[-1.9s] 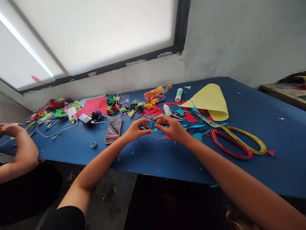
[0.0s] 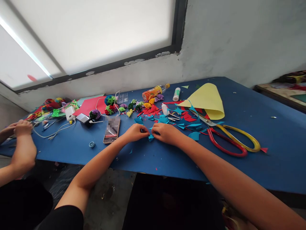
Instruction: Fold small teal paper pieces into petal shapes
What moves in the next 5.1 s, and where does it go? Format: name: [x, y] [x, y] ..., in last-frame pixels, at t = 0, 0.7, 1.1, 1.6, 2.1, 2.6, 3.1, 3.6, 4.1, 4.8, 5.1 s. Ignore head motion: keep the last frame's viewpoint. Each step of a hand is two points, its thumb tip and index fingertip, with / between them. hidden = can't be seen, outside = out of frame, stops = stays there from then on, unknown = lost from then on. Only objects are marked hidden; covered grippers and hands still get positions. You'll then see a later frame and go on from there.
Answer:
small teal paper piece: [151, 135] [150, 136] [151, 136] [151, 136] [150, 135] [151, 132] [150, 129] stops
left hand: [149, 133]/[149, 135] [147, 136]/[148, 136] [148, 137]/[147, 140] [150, 135]/[148, 137] [150, 132]/[150, 133] [150, 129]/[151, 131] stops
right hand: [154, 134]/[153, 135] [153, 133]/[152, 135] [155, 134]/[155, 136] [155, 131]/[152, 130] [152, 131]/[152, 131] [152, 128]/[151, 129] [152, 125]/[152, 127] [153, 127]/[154, 128] stops

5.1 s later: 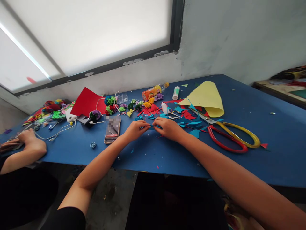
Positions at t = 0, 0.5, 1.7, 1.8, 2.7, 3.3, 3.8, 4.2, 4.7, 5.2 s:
left hand: [151, 126]/[151, 128] [151, 128]/[150, 128] [150, 130]/[147, 130] [150, 130]/[147, 130] [152, 133]/[150, 132] [152, 136]/[149, 133] [153, 135]/[149, 133] [153, 132]/[149, 131] [148, 125]/[150, 121] [149, 126]/[150, 124]
right hand: [154, 126]/[153, 127] [154, 127]/[153, 128] [153, 129]/[152, 130] [153, 129]/[152, 130] [153, 133]/[153, 132] [153, 134]/[153, 134] [153, 132]/[153, 133] [153, 130]/[152, 131] [154, 125]/[152, 125] [154, 125]/[152, 126]

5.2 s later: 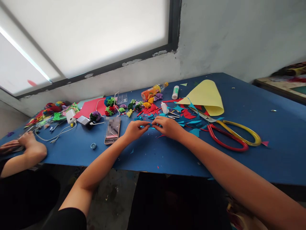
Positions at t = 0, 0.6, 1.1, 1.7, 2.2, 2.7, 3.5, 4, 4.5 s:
small teal paper piece: [151, 126] [150, 127] [153, 127] [151, 130] [152, 128] [151, 127] [150, 124] [153, 122] [150, 119]
right hand: [153, 125]/[152, 126] [152, 126]/[151, 127] [156, 127]/[155, 122] [154, 126]/[151, 121] [160, 121]/[155, 120] [153, 124]/[150, 124] [150, 131]/[149, 122] [154, 123]/[152, 123] [153, 121]/[151, 120]

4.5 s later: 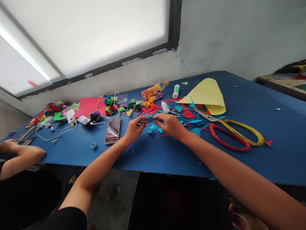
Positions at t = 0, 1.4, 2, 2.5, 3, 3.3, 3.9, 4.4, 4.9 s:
left hand: [147, 122]/[148, 120] [149, 127]/[152, 122] [150, 125]/[152, 127] [150, 132]/[152, 132] [151, 132]/[152, 132] [151, 132]/[152, 132] [150, 133]/[152, 133] [150, 133]/[148, 136] [151, 133]/[147, 137]
right hand: [154, 120]/[151, 120] [149, 130]/[148, 131] [152, 131]/[151, 132] [155, 130]/[153, 131] [155, 130]/[153, 131] [156, 130]/[154, 132] [156, 130]/[155, 131] [157, 130]/[156, 132] [157, 131]/[157, 133]

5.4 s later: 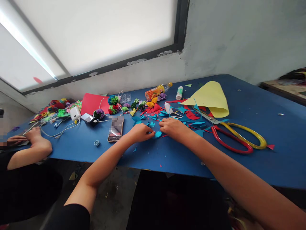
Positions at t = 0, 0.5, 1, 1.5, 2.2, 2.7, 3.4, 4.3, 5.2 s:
left hand: [154, 132]/[149, 137] [155, 132]/[149, 137] [155, 133]/[149, 138] [156, 133]/[150, 138] [156, 133]/[156, 134] [157, 135]/[159, 133] [157, 134]/[159, 133] [156, 134]/[158, 134] [155, 134]/[155, 134]

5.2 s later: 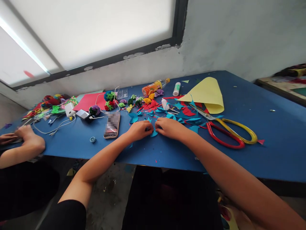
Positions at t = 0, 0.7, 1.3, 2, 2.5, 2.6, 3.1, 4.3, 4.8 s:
small teal paper piece: [154, 133] [153, 129] [153, 125] [154, 122] [153, 120] [153, 120] [152, 120] [153, 123] [152, 125]
left hand: [151, 130]/[152, 130] [150, 126]/[150, 126] [153, 124]/[153, 126] [153, 122]/[154, 122] [151, 120]/[152, 119] [152, 121]/[153, 120] [152, 121]/[152, 124] [152, 123]/[151, 125] [153, 126]/[148, 128]
right hand: [157, 129]/[157, 129] [155, 126]/[155, 127] [154, 122]/[155, 123] [156, 119]/[156, 121] [157, 117]/[155, 119] [157, 117]/[155, 119] [154, 120]/[153, 121] [154, 121]/[153, 123] [154, 123]/[152, 126]

